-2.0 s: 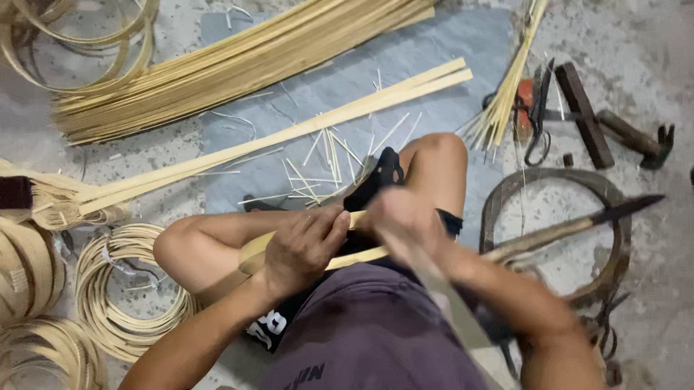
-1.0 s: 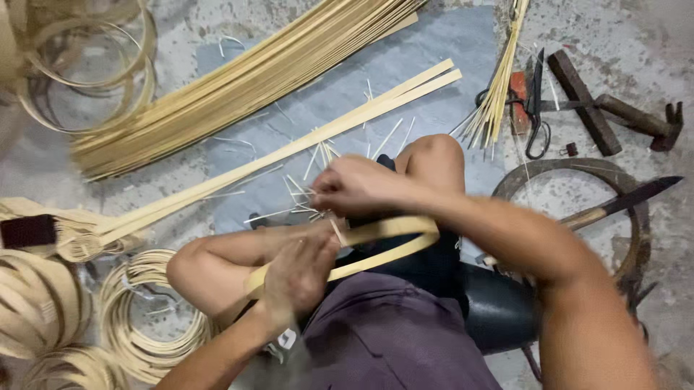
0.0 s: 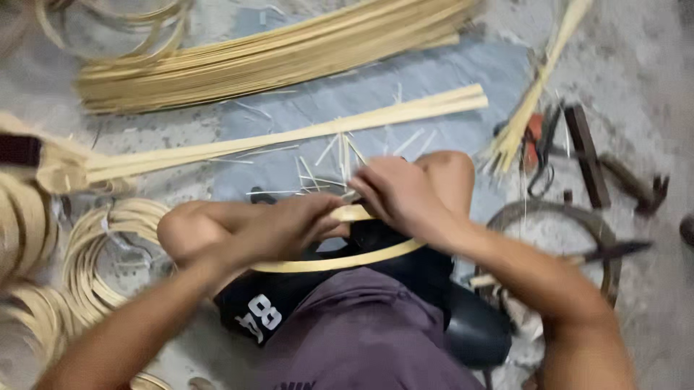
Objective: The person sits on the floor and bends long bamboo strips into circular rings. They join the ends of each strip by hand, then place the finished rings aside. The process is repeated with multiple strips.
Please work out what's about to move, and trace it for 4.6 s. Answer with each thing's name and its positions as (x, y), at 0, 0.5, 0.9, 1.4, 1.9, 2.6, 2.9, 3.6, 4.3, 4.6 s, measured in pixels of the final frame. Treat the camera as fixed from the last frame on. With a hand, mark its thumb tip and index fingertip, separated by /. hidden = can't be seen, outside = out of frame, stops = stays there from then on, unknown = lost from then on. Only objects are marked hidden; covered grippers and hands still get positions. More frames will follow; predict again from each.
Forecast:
bamboo ring: (336, 238) (353, 241) (344, 238) (341, 240) (367, 242) (307, 161) (304, 147) (313, 179) (308, 199) (295, 138)
thin bamboo binding strip: (349, 190) (331, 183) (349, 257) (338, 171) (353, 206) (304, 199) (301, 196) (314, 207) (311, 195) (354, 108)
left hand: (339, 228)/(343, 214) (344, 240)/(338, 215) (345, 220)/(352, 215) (329, 230)/(339, 212) (351, 235)/(344, 218) (279, 171)/(278, 157) (281, 182)/(285, 167) (302, 209)/(309, 205) (325, 232)/(327, 233) (278, 182)/(275, 176)
right hand: (353, 191)/(360, 194) (329, 205)/(336, 204) (361, 245)/(346, 231) (340, 199)/(347, 199) (342, 200)/(343, 200) (336, 221)/(331, 217) (313, 204)/(306, 195) (326, 210)/(317, 198) (305, 165)/(300, 161) (356, 189)/(354, 178)

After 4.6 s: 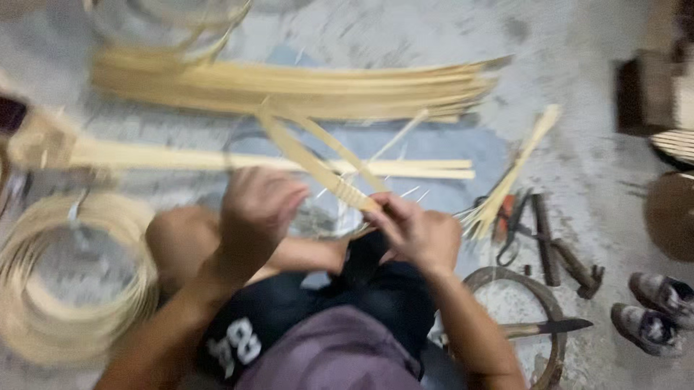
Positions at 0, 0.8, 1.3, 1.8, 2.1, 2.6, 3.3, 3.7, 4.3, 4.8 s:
bamboo ring: (323, 160) (337, 199) (349, 191) (348, 128) (339, 154) (361, 122) (344, 139) hidden hidden hidden
flat bamboo strip: (276, 160) (276, 160) (276, 160) (276, 160) (276, 160) (276, 160) (276, 160) (276, 160) (297, 165) (300, 160)
flat bamboo strip: (276, 166) (276, 166) (276, 166) (276, 166) (276, 166) (276, 166) (276, 166) (276, 166) (298, 168) (308, 162)
left hand: (307, 199)/(303, 192) (325, 184)/(334, 181) (270, 135)/(288, 129) (241, 110)/(256, 89) (241, 118)/(260, 116) (282, 146)/(260, 106) (261, 149)/(242, 109) (230, 55)/(245, 59) (296, 167)/(291, 163) (300, 164)/(301, 155)
right hand: (372, 219)/(369, 209) (342, 217)/(341, 215) (435, 148)/(430, 118) (433, 160)/(445, 139) (428, 165)/(435, 142) (447, 154)/(452, 130) (422, 172)/(429, 148) (434, 187)/(427, 172) (440, 191)/(430, 179) (438, 190)/(430, 179)

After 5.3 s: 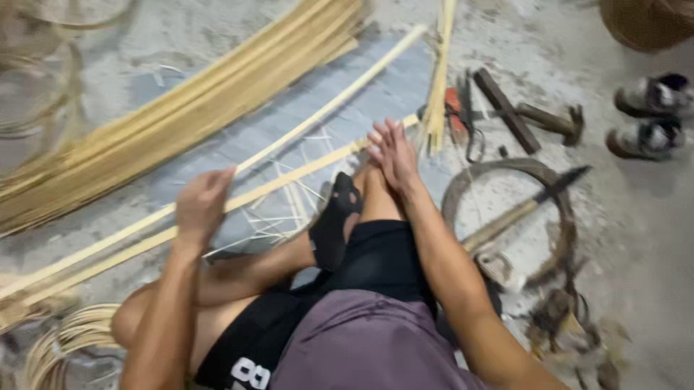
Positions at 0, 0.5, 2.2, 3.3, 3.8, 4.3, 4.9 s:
flat bamboo strip: (228, 175) (239, 183) (267, 283) (290, 273) (287, 270) (296, 267) (329, 264)
left hand: (222, 186)/(232, 170) (237, 217)/(238, 211) (92, 196)/(88, 192) (285, 261)/(280, 237) (286, 267)/(290, 241) (285, 272)/(296, 242) (280, 252)/(273, 234)
right hand: (404, 123)/(388, 115) (411, 114)/(408, 107) (416, 80)/(407, 76) (326, 247)/(304, 234) (330, 250)/(305, 241) (337, 247)/(313, 238) (444, 132)/(450, 135)

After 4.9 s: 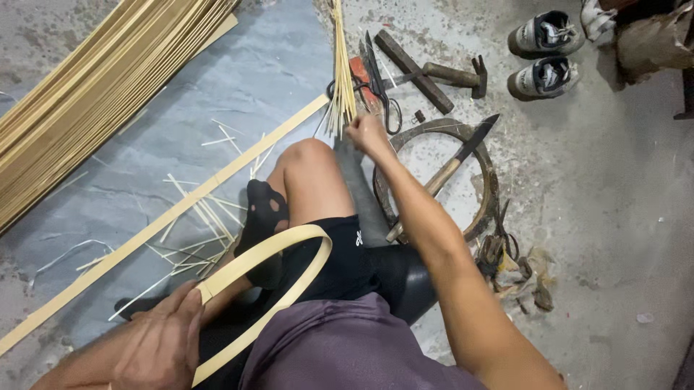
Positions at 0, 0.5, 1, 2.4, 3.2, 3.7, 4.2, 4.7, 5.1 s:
flat bamboo strip: (244, 303) (237, 294) (206, 314) (213, 309) (207, 307) (202, 325) (206, 313) (197, 320) (197, 300)
thin bamboo binding strip: (347, 103) (356, 184) (300, 322) (242, 324) (201, 364) (201, 330) (149, 260) (97, 294) outside
left hand: (189, 306)/(175, 290) (185, 320)/(183, 290) (190, 317)/(188, 292) (186, 317)/(188, 285) (194, 298)/(183, 280) (188, 306)/(199, 296) (197, 305)/(192, 283) (177, 297)/(166, 275) (156, 274)/(170, 256)
right hand: (345, 123)/(351, 125) (384, 238)/(380, 235) (246, 304)/(246, 295) (255, 326)/(228, 324) (196, 325)/(168, 332) (238, 304)/(215, 301) (162, 276)/(183, 263) (117, 339)/(120, 327) (201, 352)/(185, 339)

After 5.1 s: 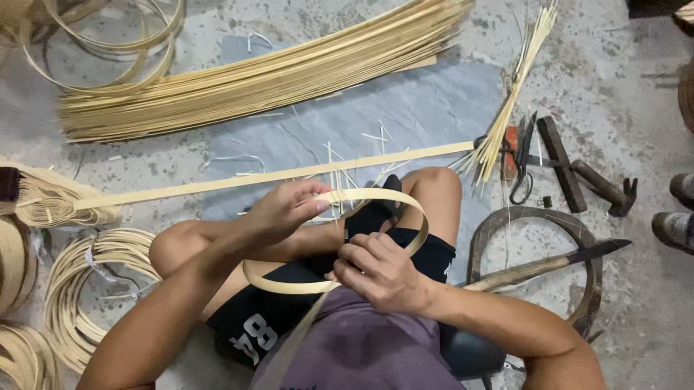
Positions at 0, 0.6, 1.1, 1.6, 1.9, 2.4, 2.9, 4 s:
flat bamboo strip: (334, 241) (335, 245) (350, 241) (340, 245) (335, 244) (345, 249) (335, 245) (276, 191)
thin bamboo binding strip: (309, 314) (329, 299) (302, 152) (329, 319) (314, 152) (314, 191) (304, 224) (305, 216)
left hand: (326, 204)/(334, 199) (327, 208)/(338, 203) (339, 231)/(337, 209) (329, 232)/(319, 221) (326, 234)/(328, 215) (336, 248)/(324, 225) (264, 174)/(273, 181) (280, 221)/(279, 216)
right hand: (336, 275)/(336, 257) (342, 230)/(331, 215) (326, 185)/(331, 187) (326, 244)/(321, 230) (324, 204)/(330, 200) (312, 209)/(316, 207) (311, 221)/(285, 211) (309, 223)/(304, 194)

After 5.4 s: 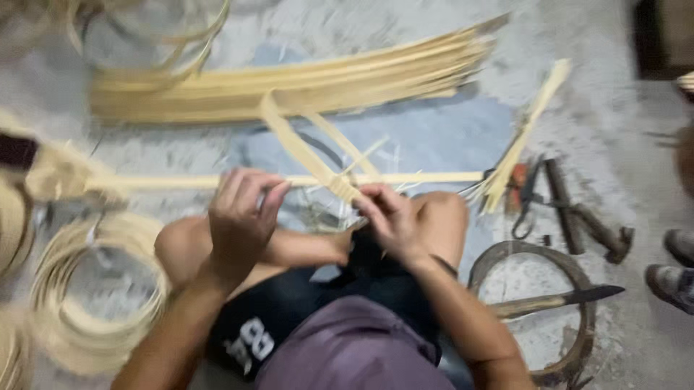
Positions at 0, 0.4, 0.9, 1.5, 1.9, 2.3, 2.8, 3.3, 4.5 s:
flat bamboo strip: (320, 152) (352, 166) (343, 202) (328, 177) (348, 134) (358, 171) (347, 188) (351, 125) outside
left hand: (301, 193)/(296, 186) (332, 171)/(347, 169) (276, 155)/(294, 164) (284, 90)/(276, 104) (264, 132)/(259, 106) (289, 157)/(287, 124) (267, 138)/(268, 118) (268, 152)/(264, 122) (104, 47)/(82, 27)
right hand: (359, 203)/(356, 195) (385, 201)/(383, 188) (432, 167)/(447, 132) (407, 199)/(404, 169) (425, 171)/(440, 146) (382, 91)/(405, 90) (409, 142)/(397, 120) (435, 142)/(443, 108) (453, 168)/(445, 161)

